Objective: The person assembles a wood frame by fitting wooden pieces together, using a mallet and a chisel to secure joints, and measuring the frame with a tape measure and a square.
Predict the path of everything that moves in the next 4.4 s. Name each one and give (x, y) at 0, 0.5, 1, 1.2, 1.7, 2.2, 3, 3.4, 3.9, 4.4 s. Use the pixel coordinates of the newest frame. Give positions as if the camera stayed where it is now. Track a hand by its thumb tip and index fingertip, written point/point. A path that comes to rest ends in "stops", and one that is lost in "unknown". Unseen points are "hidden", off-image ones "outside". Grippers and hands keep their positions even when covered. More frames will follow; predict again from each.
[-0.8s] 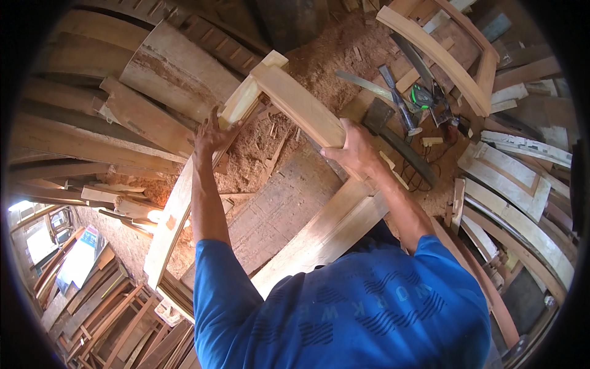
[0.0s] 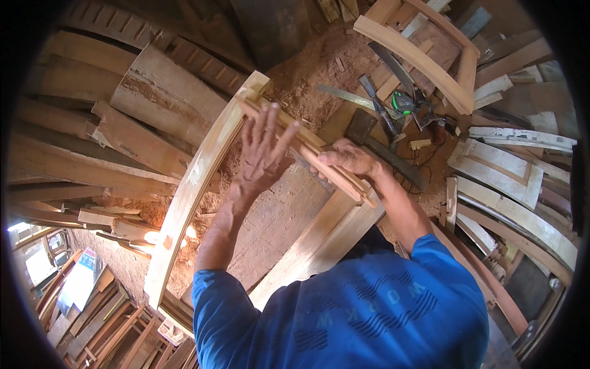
short wooden rail with tenon ends: (309, 150) (323, 151) (304, 182) (299, 193) (297, 190) (296, 184) (302, 184) (304, 178) (300, 174) (291, 189)
metal try square: (352, 98) (352, 98) (352, 98) (352, 98) (352, 98) (358, 101) (406, 90) (324, 110) (283, 147) (285, 139)
left hand: (291, 155)/(291, 118) (298, 193)/(293, 158) (299, 200)/(308, 185) (295, 202)/(304, 193) (289, 206)/(296, 192) (298, 201)/(297, 175) (306, 201)/(298, 181) (303, 176)/(293, 168) (318, 180)/(293, 155) (325, 187)/(321, 160)
right hand: (321, 156)/(315, 168) (366, 133)/(357, 134) (405, 129)/(408, 128) (405, 129)/(407, 128) (406, 125)/(414, 124) (380, 132)/(388, 121) (413, 125)/(418, 126) (362, 148)/(360, 145) (323, 172)/(325, 172) (322, 168)/(327, 169)

